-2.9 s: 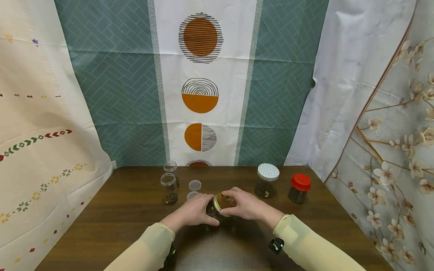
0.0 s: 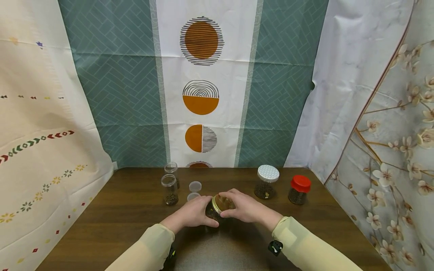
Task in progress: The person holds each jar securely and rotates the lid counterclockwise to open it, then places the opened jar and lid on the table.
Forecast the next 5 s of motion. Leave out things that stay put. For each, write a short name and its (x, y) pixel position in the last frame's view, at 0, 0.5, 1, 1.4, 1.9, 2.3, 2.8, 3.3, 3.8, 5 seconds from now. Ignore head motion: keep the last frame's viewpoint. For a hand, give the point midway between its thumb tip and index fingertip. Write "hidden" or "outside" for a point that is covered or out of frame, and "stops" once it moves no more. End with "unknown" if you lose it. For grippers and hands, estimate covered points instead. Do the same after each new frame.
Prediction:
gold metal lid: (222, 205) (222, 205) (222, 205) (222, 204) (222, 204) (222, 204) (220, 204) (221, 203) (222, 203) (231, 200)
right hand: (217, 205) (218, 206) (219, 207) (218, 202) (217, 204) (217, 204) (215, 205) (216, 204) (216, 204) (226, 201)

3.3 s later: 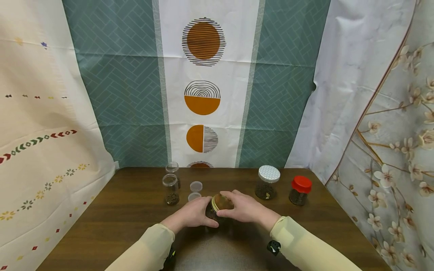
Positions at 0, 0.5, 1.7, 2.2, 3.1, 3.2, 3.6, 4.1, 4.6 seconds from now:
gold metal lid: (222, 203) (223, 203) (232, 201) (240, 208) (237, 215) (236, 215) (237, 216) (237, 215) (236, 209)
left hand: (216, 217) (215, 216) (211, 213) (210, 212) (209, 212) (210, 211) (210, 209) (210, 206) (211, 201)
right hand: (217, 204) (217, 204) (227, 201) (235, 208) (233, 217) (233, 218) (232, 219) (237, 227) (234, 221)

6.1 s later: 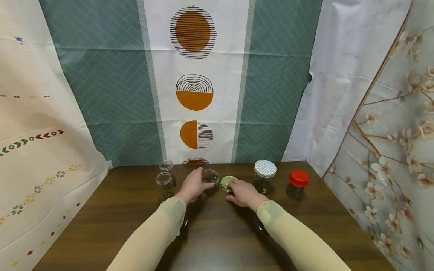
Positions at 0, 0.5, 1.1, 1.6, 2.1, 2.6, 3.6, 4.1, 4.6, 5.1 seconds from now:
right hand: (226, 193) (223, 188) (222, 185) (221, 185) (221, 189) (229, 193) (255, 185) (263, 182) stops

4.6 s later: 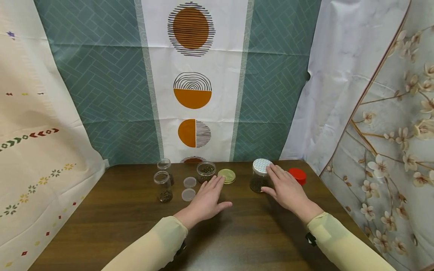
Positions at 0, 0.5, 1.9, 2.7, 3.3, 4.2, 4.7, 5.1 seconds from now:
tall clear jar with dark contents: (259, 181) (258, 181) (233, 194) (221, 200) (210, 203) (208, 202) (211, 198) (211, 199)
white patterned lid: (262, 166) (262, 167) (235, 177) (221, 183) (212, 187) (214, 185) (218, 187) (219, 187)
right hand: (263, 179) (263, 179) (237, 191) (224, 198) (215, 202) (218, 200) stops

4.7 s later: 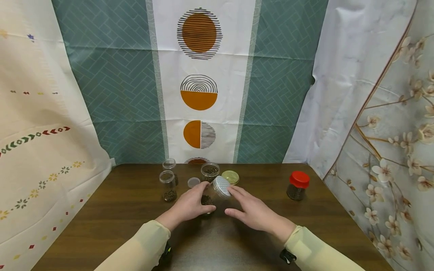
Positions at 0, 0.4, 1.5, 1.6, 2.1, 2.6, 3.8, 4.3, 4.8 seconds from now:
right hand: (224, 199) (224, 200) (220, 185) (220, 185) (218, 185) (217, 186) (218, 191) (219, 193) (216, 186)

